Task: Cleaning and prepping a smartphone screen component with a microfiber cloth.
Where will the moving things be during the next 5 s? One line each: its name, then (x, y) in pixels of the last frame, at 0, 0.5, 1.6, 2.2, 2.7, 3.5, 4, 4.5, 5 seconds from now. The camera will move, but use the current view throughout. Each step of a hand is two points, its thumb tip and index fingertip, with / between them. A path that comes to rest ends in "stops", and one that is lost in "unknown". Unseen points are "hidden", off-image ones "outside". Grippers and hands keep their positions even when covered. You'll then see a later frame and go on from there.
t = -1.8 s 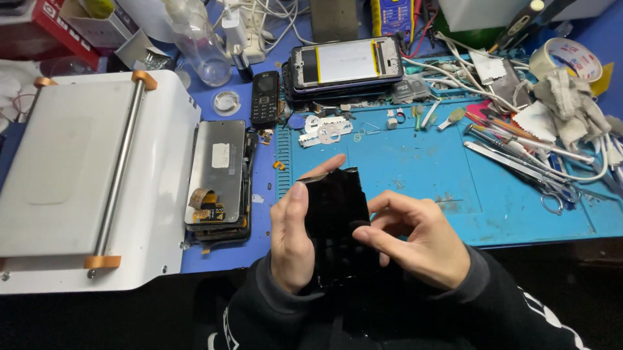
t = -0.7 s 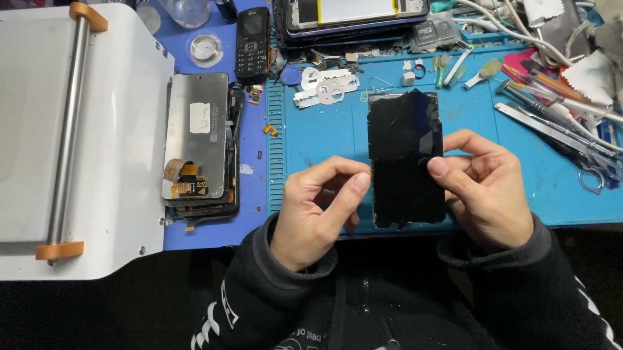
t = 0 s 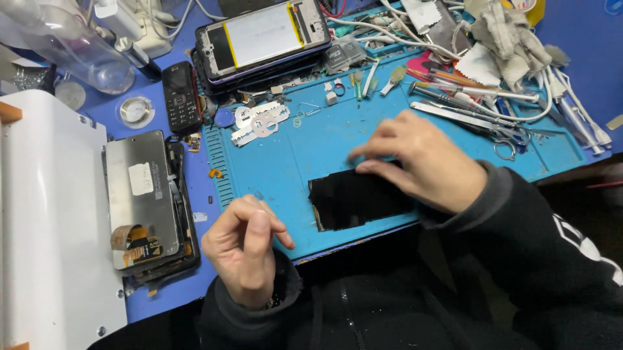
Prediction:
smartphone screen panel with black front and silver back: (362, 196) (351, 203) (351, 203) (351, 203) (322, 214) (346, 202) (315, 217) (342, 198) (349, 202)
white microfiber cloth: (479, 64) (463, 61) (328, 214) (378, 196) (346, 200) (330, 212) (339, 197) (337, 228) (391, 189)
left hand: (252, 216)/(269, 231) (270, 210)/(280, 228) (315, 220)/(311, 212) (339, 265)/(291, 183) (325, 248)/(282, 175) (320, 246)/(280, 179) (323, 249)/(279, 181) (326, 251)/(287, 184) (327, 248)/(291, 182)
right hand: (367, 167)/(359, 151) (452, 80)/(482, 69) (356, 197)/(331, 199) (404, 200)/(381, 182) (349, 268)/(337, 188) (345, 277)/(324, 203) (342, 262)/(327, 191) (360, 276)/(334, 221) (392, 241)/(381, 181)

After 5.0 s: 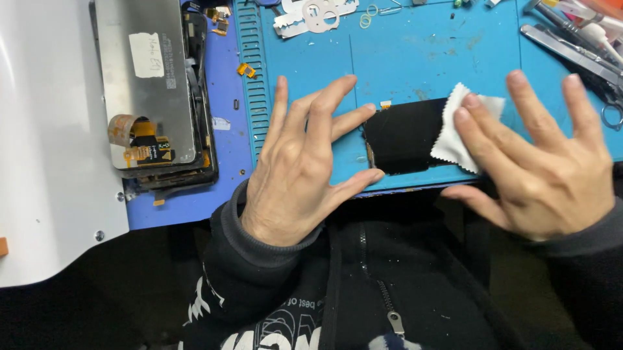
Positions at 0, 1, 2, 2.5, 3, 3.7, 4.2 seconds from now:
smartphone screen panel with black front and silver back: (419, 134) (408, 136) (405, 133) (411, 113) (412, 123) (453, 165) (441, 163)
white microfiber cloth: (463, 128) (436, 137) (429, 152) (358, 149) (442, 151) (563, 132) (608, 113)
left hand: (373, 182)/(355, 93) (373, 179)/(354, 94) (375, 180)/(350, 84) (370, 187)/(348, 83) (379, 186)/(348, 76) (392, 177)/(412, 132) (396, 217)/(395, 134)
right hand: (442, 189)/(452, 117) (431, 195)/(433, 125) (422, 199)/(415, 136) (357, 209)/(345, 134) (439, 195)/(429, 145) (610, 132)/(568, 113) outside

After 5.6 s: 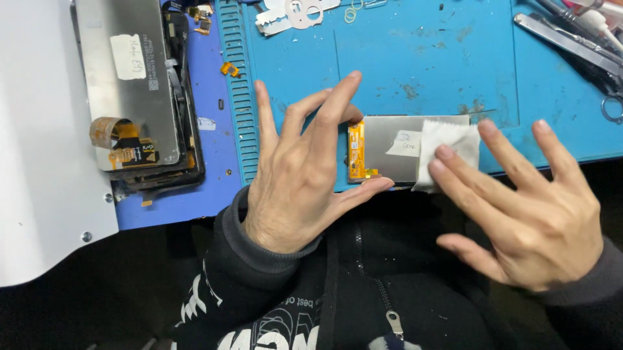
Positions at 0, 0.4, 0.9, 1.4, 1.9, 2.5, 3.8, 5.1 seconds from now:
smartphone screen panel with black front and silver back: (409, 151) (407, 150) (399, 149) (402, 136) (396, 148) (396, 155) (405, 150) (387, 162)
white microfiber cloth: (448, 152) (448, 127) (441, 154) (378, 127) (377, 132) (379, 144) (465, 111) (389, 114)
left hand: (385, 187)/(348, 71) (386, 190)/(349, 75) (383, 188)/(339, 74) (375, 204)/(342, 81) (377, 197)/(328, 70) (374, 198)/(329, 67) (384, 193)/(337, 72) (375, 194)/(326, 74)
right hand: (437, 222)/(435, 155) (427, 194)/(430, 125) (437, 218)/(432, 156) (371, 214)/(359, 142) (379, 207)/(360, 146) (379, 205)/(366, 148) (446, 174)/(446, 120) (382, 191)/(369, 132)

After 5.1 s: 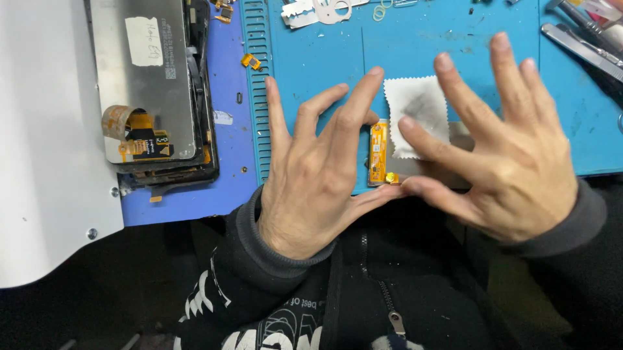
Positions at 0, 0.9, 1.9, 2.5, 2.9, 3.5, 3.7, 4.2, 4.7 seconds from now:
smartphone screen panel with black front and silver back: (421, 165) (428, 157) (437, 156) (426, 188) (427, 181) (428, 181) (419, 181) (422, 179) (446, 159)
white microfiber cloth: (418, 115) (447, 98) (472, 164) (432, 139) (389, 148) (401, 146) (380, 142) (388, 137) (590, 49)
left hand: (400, 197)/(367, 70) (404, 199)/(369, 75) (411, 204)/(371, 77) (406, 215)/(364, 88) (400, 212)/(357, 82) (403, 213)/(360, 81) (396, 210)/(364, 82) (407, 211)/(373, 83) (413, 202)/(388, 81)
right hand: (404, 193)/(395, 133) (447, 179)/(444, 111) (475, 226)/(462, 183) (436, 226)/(424, 140) (407, 220)/(383, 142) (417, 215)/(394, 147) (394, 202)/(370, 142) (412, 148)/(396, 120) outside

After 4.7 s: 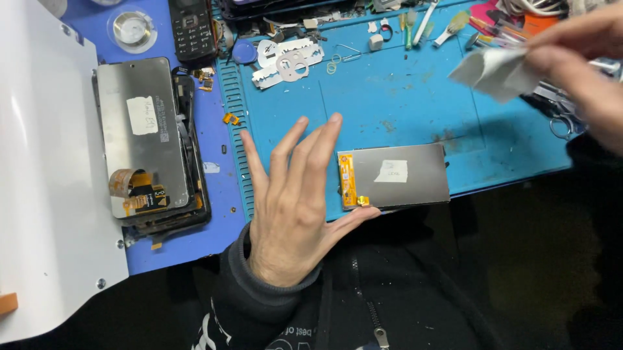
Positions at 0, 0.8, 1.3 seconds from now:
white microfiber cloth: (494, 73) (527, 28) (527, 28)
left hand: (379, 218)/(329, 119) (371, 209)/(343, 144) (375, 220)/(357, 136)
right hand: (540, 56)/(541, 52) (562, 99)/(573, 73) (441, 210)/(427, 151)

